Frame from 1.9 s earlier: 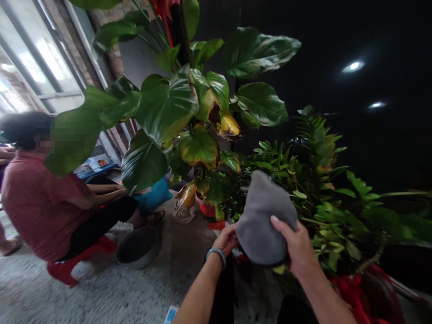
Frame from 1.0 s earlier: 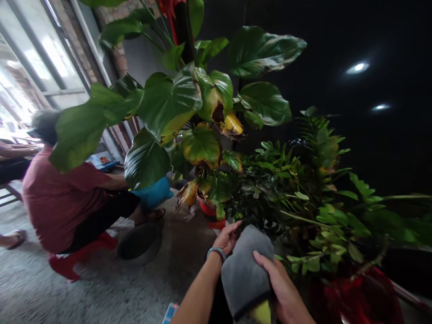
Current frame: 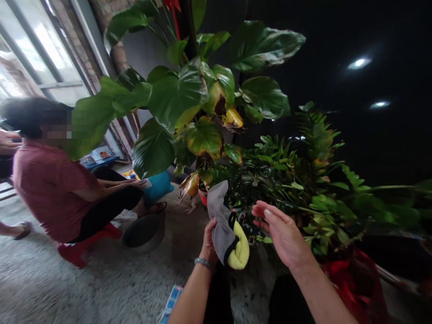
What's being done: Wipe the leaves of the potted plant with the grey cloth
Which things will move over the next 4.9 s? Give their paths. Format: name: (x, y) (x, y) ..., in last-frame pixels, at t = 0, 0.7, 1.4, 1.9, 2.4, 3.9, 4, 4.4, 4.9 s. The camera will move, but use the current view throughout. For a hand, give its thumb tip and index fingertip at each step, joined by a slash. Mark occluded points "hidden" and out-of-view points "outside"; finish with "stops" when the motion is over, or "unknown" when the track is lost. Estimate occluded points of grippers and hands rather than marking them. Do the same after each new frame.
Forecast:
grey and yellow cloth: (225, 229) (253, 222) (276, 199) (240, 196) (242, 187) (244, 193) (240, 203) (252, 195) (258, 196)
left hand: (218, 218)/(226, 213) (248, 212)/(249, 208) (236, 206)/(235, 200) (226, 201)/(233, 204) (224, 202)/(232, 203) (231, 208)/(237, 207) stops
right hand: (265, 209)/(258, 205) (253, 225)/(256, 214) (276, 203)/(277, 203) (244, 196)/(244, 195) (245, 190)/(246, 189) (247, 193)/(247, 191) (245, 202)/(245, 202) (253, 196)/(253, 194) (259, 198)/(260, 195)

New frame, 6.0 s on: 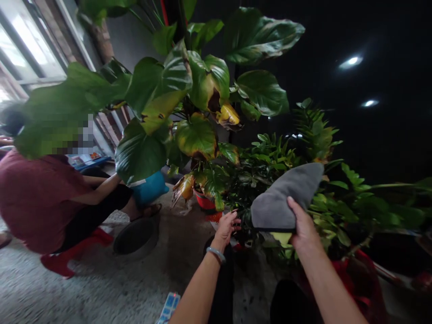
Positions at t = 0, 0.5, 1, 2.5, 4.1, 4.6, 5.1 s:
grey and yellow cloth: (283, 201) (291, 195) (295, 204) (250, 246) (251, 202) (263, 209) (265, 223)
right hand: (284, 199)/(284, 201) (292, 193)/(292, 195) (301, 200)/(302, 200) (250, 229)/(246, 224) (252, 203)/(249, 198) (262, 207)/(260, 203) (265, 216)/(260, 210)

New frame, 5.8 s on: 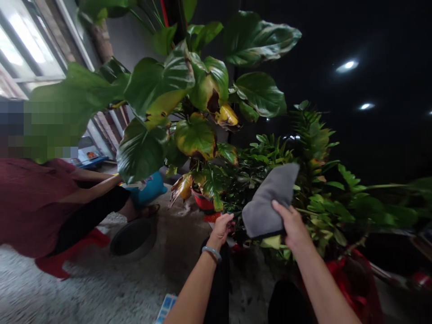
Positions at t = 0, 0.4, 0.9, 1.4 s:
grey and yellow cloth: (270, 205) (294, 204) (277, 234) (251, 275)
right hand: (273, 206)/(273, 205) (294, 203)/(299, 202) (284, 225)/(282, 224) (255, 252)/(253, 255)

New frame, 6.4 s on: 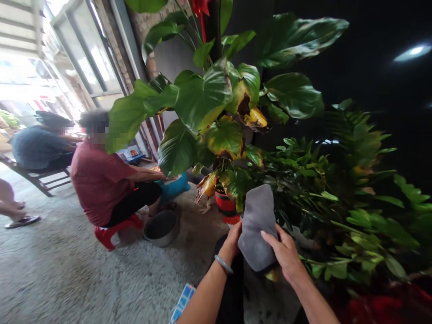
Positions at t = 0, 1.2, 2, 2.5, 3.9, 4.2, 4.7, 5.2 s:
grey and yellow cloth: (259, 229) (256, 253) (251, 211) (248, 210) (284, 241) (275, 238) (282, 225) (284, 211)
left hand: (248, 218)/(250, 223) (258, 251)/(254, 241) (250, 203)/(247, 203) (250, 207)/(250, 206) (286, 238)/(282, 232) (282, 236)/(277, 232) (285, 226)/(280, 223) (286, 215)/(282, 213)
right hand: (261, 229)/(259, 226) (295, 234)/(292, 233) (280, 229)/(280, 235) (286, 232)/(285, 237) (300, 239)/(309, 245) (295, 236)/(302, 242) (298, 233)/(306, 240) (297, 234)/(301, 237)

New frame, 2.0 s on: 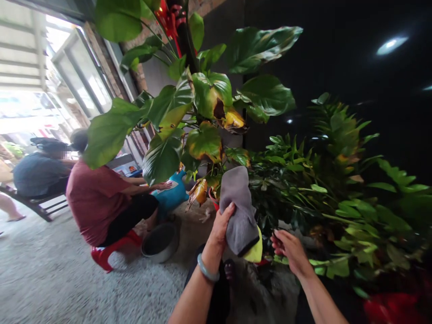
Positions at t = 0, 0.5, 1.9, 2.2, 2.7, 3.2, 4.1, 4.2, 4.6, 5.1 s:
grey and yellow cloth: (239, 214) (235, 214) (272, 242) (266, 240) (272, 225) (272, 210) (270, 221) (271, 210) (268, 227) (268, 224)
left hand: (237, 206)/(236, 207) (235, 209)/(238, 209) (272, 238)/(271, 233) (272, 237)/(268, 234) (274, 227)/(271, 223) (273, 215)/(271, 213) (270, 218)/(269, 217) (271, 212)/(270, 212) (271, 225)/(269, 222) (268, 221)/(266, 220)
right hand: (271, 230)/(273, 237) (276, 233)/(278, 238) (293, 239)/(303, 245) (288, 237)/(297, 242) (291, 232)/(300, 240) (290, 234)/(295, 237) stops

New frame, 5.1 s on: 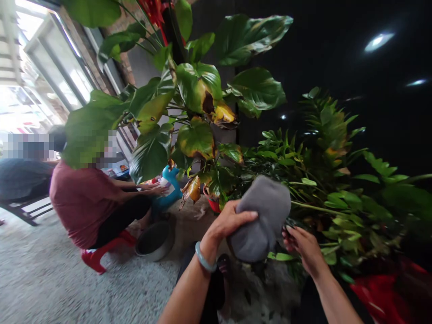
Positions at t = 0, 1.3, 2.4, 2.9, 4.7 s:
grey and yellow cloth: (260, 219) (247, 228) (228, 227) (227, 206) (223, 204)
left hand: (260, 216)/(258, 215) (250, 225)/(246, 224) (232, 215)/(227, 216) (229, 201)/(225, 201) (225, 197)/(224, 198)
right hand: (281, 226)/(286, 230) (279, 225)/(284, 229) (276, 225)/(281, 229) (278, 225)/(282, 229) (258, 218)/(265, 222)

